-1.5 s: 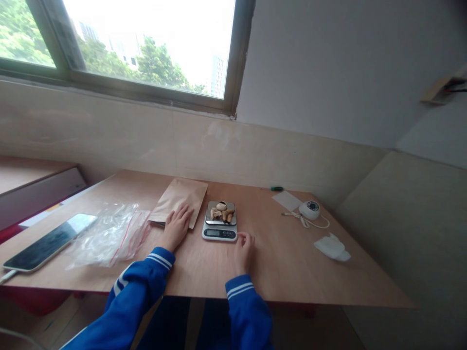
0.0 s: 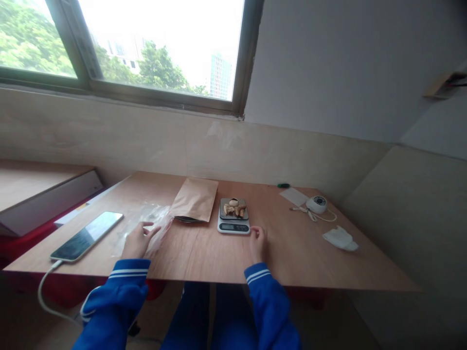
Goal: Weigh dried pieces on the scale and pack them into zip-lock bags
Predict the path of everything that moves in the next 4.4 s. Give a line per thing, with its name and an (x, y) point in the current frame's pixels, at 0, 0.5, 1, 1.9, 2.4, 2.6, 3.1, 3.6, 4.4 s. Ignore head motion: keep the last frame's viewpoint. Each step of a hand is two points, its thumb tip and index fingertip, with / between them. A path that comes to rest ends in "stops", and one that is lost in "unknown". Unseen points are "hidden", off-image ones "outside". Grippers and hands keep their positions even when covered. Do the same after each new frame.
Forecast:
clear zip-lock bag: (156, 228) (172, 220) (191, 232) (240, 254) (228, 249) (215, 242) (209, 233) stops
small bunch of tan dried pieces: (240, 211) (240, 211) (240, 211) (240, 211) (240, 211) (240, 211) (240, 211) (240, 207) (208, 226)
left hand: (157, 226)/(152, 228) (177, 231)/(174, 236) (206, 247)/(204, 250) (210, 251)/(212, 238) (210, 245)/(209, 253) (197, 236)/(198, 242) (204, 227)/(204, 234) (201, 224)/(203, 231) (198, 224)/(202, 229)
right hand: (254, 232)/(250, 231) (229, 250)/(224, 248) (208, 240)/(200, 238) (244, 246)/(243, 247) (245, 244)/(244, 243) (240, 245)/(237, 243) (235, 216)/(237, 206) (245, 204)/(243, 205) (230, 213)/(234, 210)

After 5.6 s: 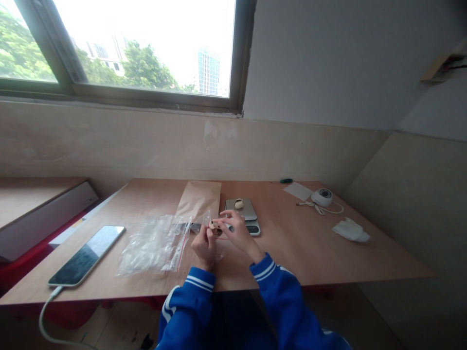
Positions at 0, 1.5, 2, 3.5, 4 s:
clear zip-lock bag: (219, 238) (213, 235) (215, 233) (234, 238) (239, 238)
round pale dried slice: (239, 205) (211, 229) (220, 235) (244, 238) (250, 238)
right hand: (221, 221)/(215, 220) (217, 240)/(208, 237) (213, 250)/(217, 224) (251, 226)/(247, 227) (259, 226)/(257, 227)

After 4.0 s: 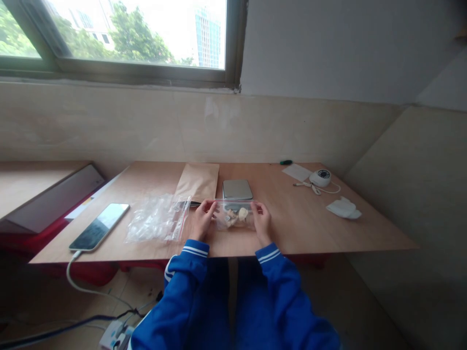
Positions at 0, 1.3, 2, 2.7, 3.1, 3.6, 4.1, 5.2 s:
left hand: (217, 204)/(217, 205) (215, 203)/(215, 205) (216, 204)/(218, 204) (223, 208)/(223, 207) (220, 207)/(220, 208) (221, 207)/(221, 209) (224, 208)/(224, 209) (223, 211)/(223, 209)
right hand: (252, 204)/(252, 205) (252, 205)/(250, 206) (251, 207)/(250, 206) (249, 208)/(246, 207) (248, 208)/(246, 208) (248, 208)/(246, 207) (244, 211)/(243, 209) (228, 208)/(227, 207)

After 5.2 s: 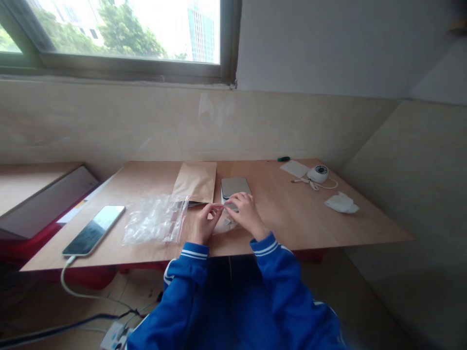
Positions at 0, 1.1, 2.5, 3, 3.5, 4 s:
clear zip-lock bag: (226, 220) (224, 219) (233, 219) (268, 202) (267, 194) (266, 183)
round pale dried slice: hidden hidden (246, 222) (277, 202) (274, 191) hidden
left hand: (222, 209)/(222, 208) (217, 211)/(215, 210) (216, 208)/(217, 220) (223, 210)/(223, 220) (215, 206)/(208, 221) (209, 206)/(214, 207)
right hand: (227, 207)/(226, 205) (229, 206)/(226, 212) (247, 208)/(244, 211) (286, 196)/(286, 190) (268, 207)/(269, 197) (259, 194)/(261, 182)

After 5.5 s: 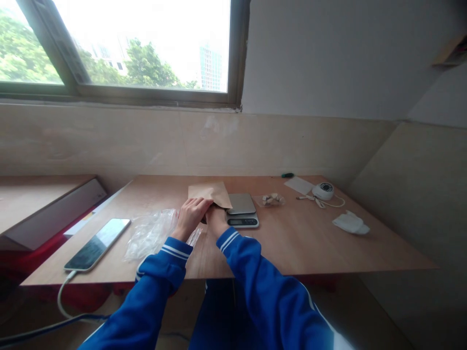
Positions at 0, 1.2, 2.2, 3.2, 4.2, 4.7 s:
bunch of pale and dark dried pieces: hidden (214, 202) (240, 200) stops
dark dried piece: hidden hidden hidden hidden (216, 218) (239, 206)
left hand: (210, 206)/(212, 204) (207, 194)/(209, 194) (205, 199)/(207, 199) (211, 209)/(213, 206) (211, 207)/(213, 204) (204, 204)/(206, 202)
right hand: (205, 208)/(201, 209) (216, 212)/(216, 207) (245, 206)/(251, 198) (208, 218)/(211, 209) (214, 219)/(211, 214) (240, 208)/(239, 207)

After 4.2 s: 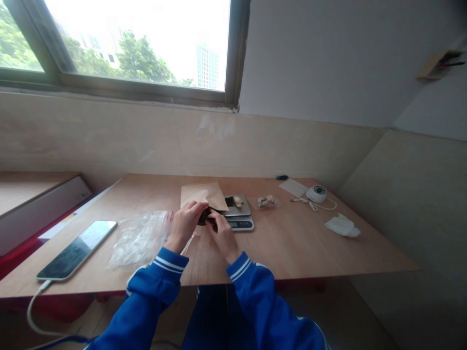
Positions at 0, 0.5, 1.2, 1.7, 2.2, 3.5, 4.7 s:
dark dried piece: (211, 221) (235, 208) stops
tan dried slice: hidden hidden hidden hidden hidden (207, 216) (243, 212)
left hand: (205, 209)/(207, 206) (197, 206)/(200, 204) (195, 207)/(198, 205) (194, 207)/(197, 205) (200, 210)/(203, 206) (196, 206)/(199, 204) (191, 218)/(195, 214)
right hand: (208, 222)/(205, 217) (235, 210)/(234, 209) (234, 212)/(227, 210) (238, 215)/(232, 213) (202, 231)/(196, 221) (213, 223)/(206, 217) (259, 214)/(252, 207)

